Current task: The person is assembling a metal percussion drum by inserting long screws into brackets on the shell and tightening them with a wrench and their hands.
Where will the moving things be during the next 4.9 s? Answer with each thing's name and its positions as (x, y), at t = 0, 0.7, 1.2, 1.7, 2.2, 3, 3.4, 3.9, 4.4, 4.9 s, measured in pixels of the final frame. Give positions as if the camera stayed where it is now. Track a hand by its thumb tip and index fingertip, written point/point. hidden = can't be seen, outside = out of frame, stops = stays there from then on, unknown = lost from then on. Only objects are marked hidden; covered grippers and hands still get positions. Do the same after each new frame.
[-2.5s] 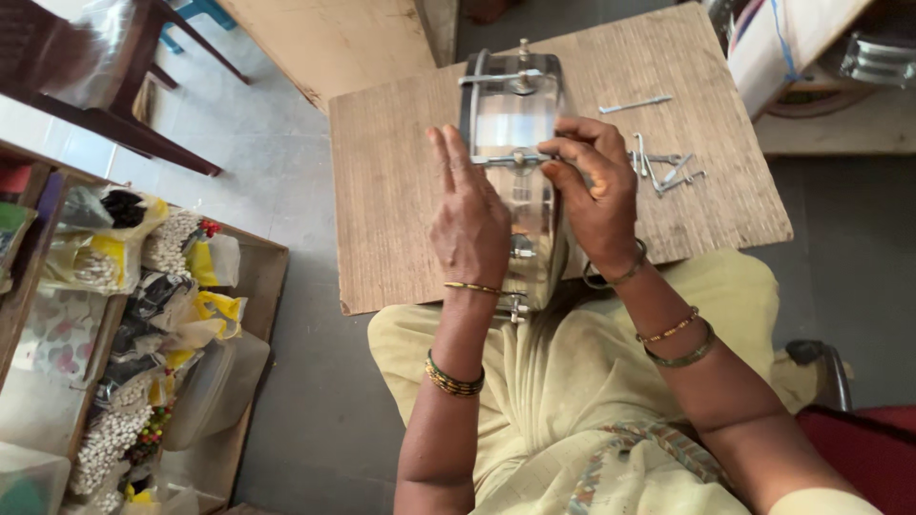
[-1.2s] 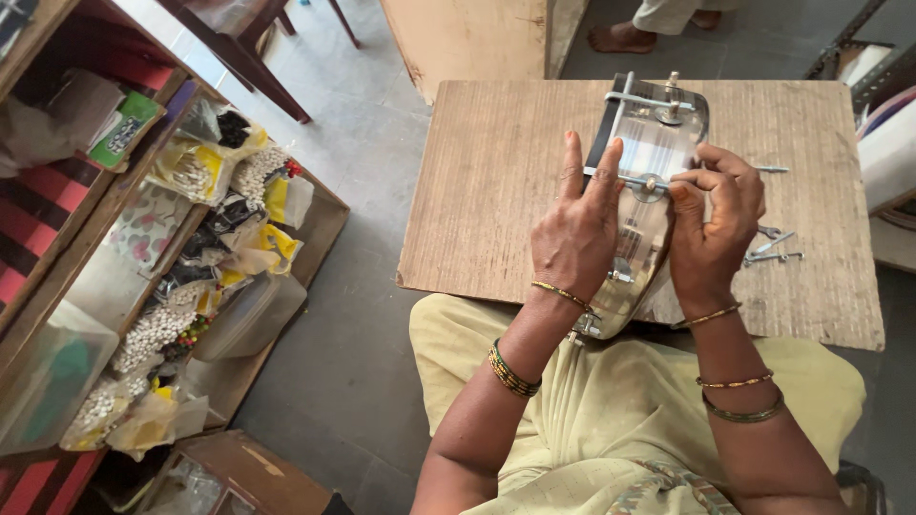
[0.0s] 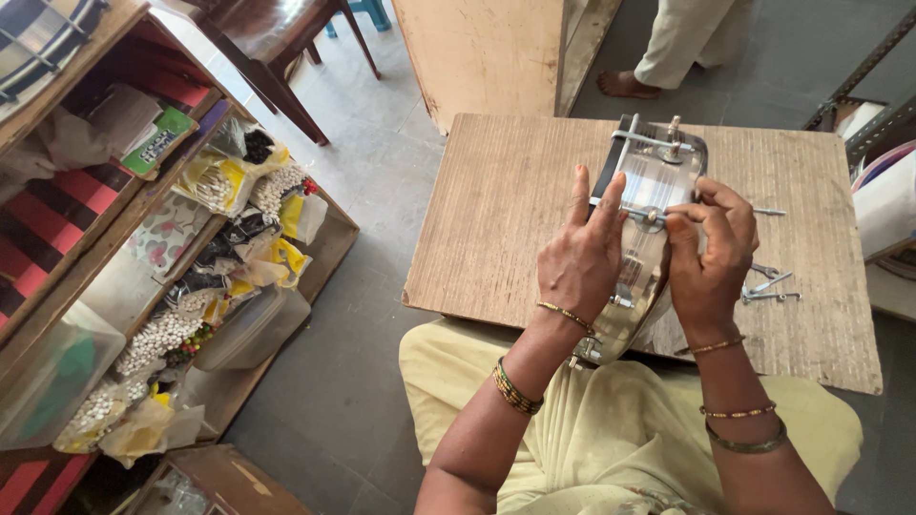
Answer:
long hooked screw: (630, 212) (634, 215) (634, 214) (636, 215) (638, 216) (641, 216) (630, 214) (610, 210) (622, 212) (624, 215)
left hand: (622, 216)/(620, 171) (622, 219)/(618, 177) (625, 223)/(619, 177) (628, 224)/(620, 179) (633, 226)/(623, 180) (634, 227)/(624, 179) (626, 223)/(614, 176) (611, 220)/(593, 173) stops
right hand: (666, 216)/(675, 214) (658, 228)/(679, 218) (662, 219)/(673, 216) (662, 228)/(676, 223) (681, 203)/(702, 190) (684, 200)/(720, 165) (654, 220)/(692, 183) (636, 208)/(647, 206) (657, 217)/(666, 210) (652, 217)/(660, 214)

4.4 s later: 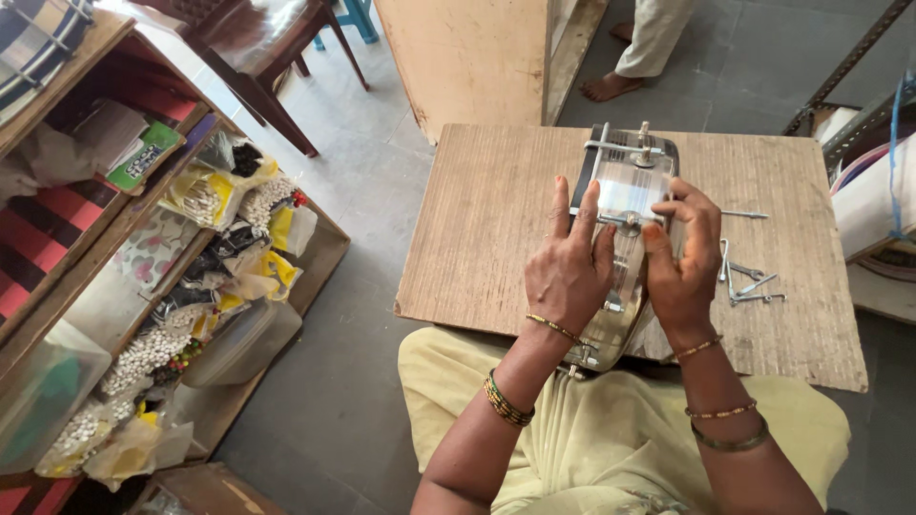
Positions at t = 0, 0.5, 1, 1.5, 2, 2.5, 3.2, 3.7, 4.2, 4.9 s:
steel drum: (623, 249) (624, 251) (626, 253) (634, 259) (636, 259) (636, 261) (628, 260) (631, 260) stops
left hand: (611, 229)/(591, 181) (616, 231)/(585, 181) (622, 233)/(590, 183) (626, 233)/(585, 182) (607, 228)/(581, 181) (609, 229)/(576, 180) (603, 224)/(579, 218) (605, 224)/(579, 217) (606, 223)/(580, 215) (609, 221)/(585, 212)

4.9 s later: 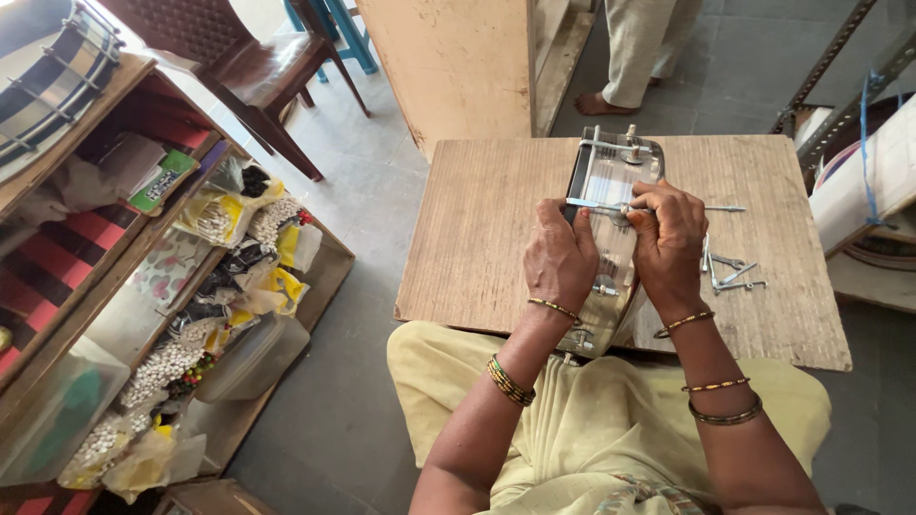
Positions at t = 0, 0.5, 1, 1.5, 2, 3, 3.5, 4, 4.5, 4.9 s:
steel drum: (611, 246) (607, 243) (603, 231) (604, 234) (608, 232) (629, 233) stops
long hooked screw: (601, 206) (596, 207) (592, 205) (591, 208) (601, 207) (632, 210) stops
left hand: (584, 211)/(563, 204) (579, 211)/(557, 205) (577, 211)/(555, 200) (577, 214)/(556, 205) (583, 218)/(564, 190) (612, 223)/(597, 200) stops
right hand: (625, 208)/(636, 202) (617, 214)/(630, 205) (613, 214)/(627, 204) (615, 210)/(627, 205) (626, 220)/(636, 207) (658, 219)/(664, 211) (659, 218)/(665, 211) (653, 220)/(664, 206) (658, 218)/(665, 210) (650, 217)/(658, 207)

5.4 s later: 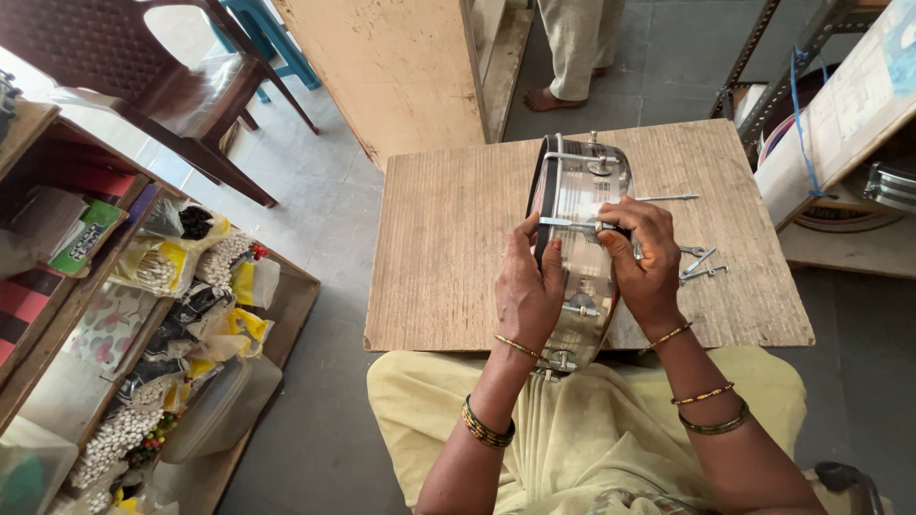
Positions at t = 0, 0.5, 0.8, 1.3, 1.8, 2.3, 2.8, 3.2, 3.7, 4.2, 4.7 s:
steel drum: (581, 253) (579, 252) (577, 260) (576, 259) (573, 252) (558, 270) (543, 298) (546, 293) (554, 296) (549, 309) (546, 277)
long hooked screw: (572, 223) (568, 223) (567, 228) (562, 227) (559, 220) (539, 275) (537, 341) (522, 330) (542, 321) stops
left hand: (556, 242)/(536, 215) (549, 242)/(529, 217) (550, 245)/(530, 221) (546, 243)/(526, 220) (544, 241)/(524, 215) (515, 291)/(499, 261) (524, 266)/(487, 229) (516, 230)/(466, 192) (504, 240)/(490, 196) (502, 274)/(480, 221) (509, 318)/(479, 265)
right hand: (598, 231)/(605, 219) (592, 228)/(598, 219) (594, 229)/(601, 222) (587, 236)/(596, 219) (590, 224)/(596, 216) (570, 282)/(575, 271) (551, 343)/(558, 330) (553, 329)/(559, 319) (631, 317)/(616, 327) (584, 338)/(562, 345) (606, 289)/(583, 291)

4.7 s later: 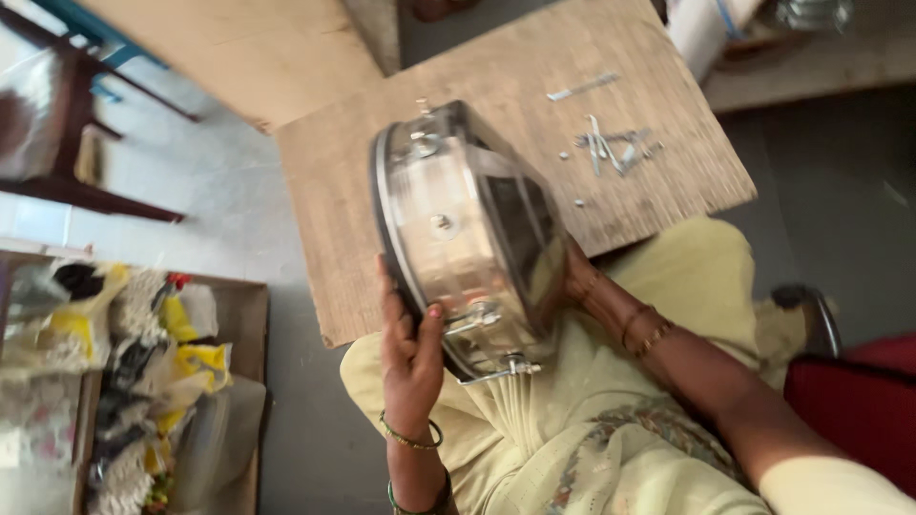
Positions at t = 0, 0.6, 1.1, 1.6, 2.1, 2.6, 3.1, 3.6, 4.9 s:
steel drum: (471, 239) (463, 234) (460, 228) (469, 225) (473, 231) (468, 247) (445, 254) (449, 253) (451, 238)
long hooked screw: hidden hidden hidden hidden (574, 112) (455, 159) (461, 175) (461, 176) (437, 165)
left hand: (435, 312)/(384, 265) (397, 280)/(362, 252) (400, 283)/(362, 256) (416, 282)/(377, 247) (427, 263)/(391, 225) (439, 270)/(400, 232) (444, 270)/(394, 231) (446, 271)/(397, 229) (412, 253)/(365, 220)
right hand: (540, 222)/(518, 231) (611, 206)/(614, 203) (606, 198)/(603, 194) (576, 163)/(577, 161) (569, 116)/(578, 116) (423, 181)/(373, 141) (414, 204)/(374, 178) (433, 210)/(392, 192) (470, 246)/(470, 209)

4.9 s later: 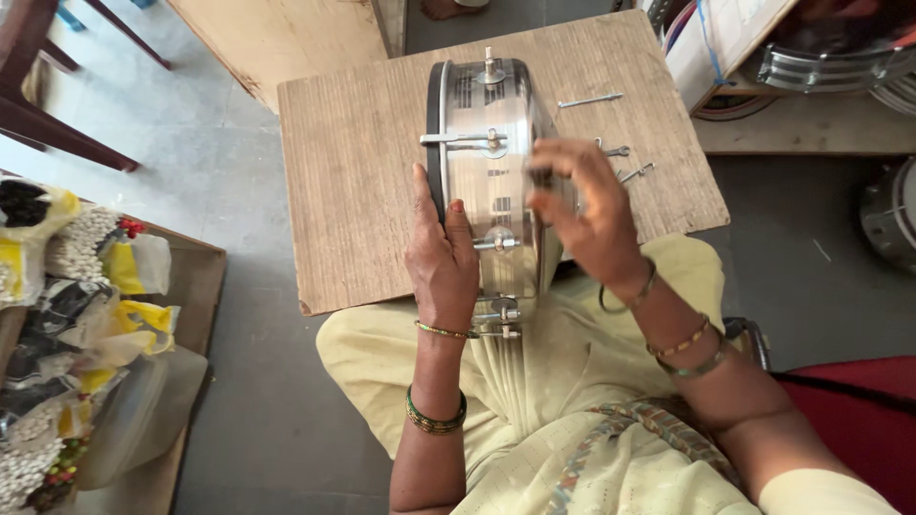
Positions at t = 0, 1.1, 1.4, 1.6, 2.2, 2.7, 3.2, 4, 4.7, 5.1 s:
steel drum: (494, 193) (503, 192) (519, 192) (525, 191) (541, 172) (537, 172) (537, 171) (538, 178) (520, 189) (520, 195)
long hooked screw: (492, 243) (510, 235) (520, 235) stops
long hooked screw: (461, 139) (461, 139) (461, 139) (461, 139) (461, 139) (461, 139) (461, 139) (461, 139) (486, 148) (493, 152)
small metal nut: (587, 201) (587, 201) (587, 201) (587, 201) (587, 201) (587, 201) (587, 201) (574, 208) (544, 135) (543, 141)
left hand: (453, 203)/(411, 162) (494, 148)/(426, 100) (495, 153)/(438, 108) (495, 145)/(455, 93) (494, 134)/(474, 86) (493, 138)/(471, 84) (491, 139)/(468, 87) (484, 143)/(460, 95) (478, 167)/(448, 117) (482, 175)/(449, 124)
right hand: (518, 200)/(526, 162) (518, 244)/(527, 225) (529, 239)/(540, 225) (536, 233)/(546, 223) (824, 431)/(689, 464) (764, 428)/(684, 467) (753, 227)/(737, 231) (573, 213)/(573, 208) (548, 140)/(548, 119) (543, 150)/(544, 127)

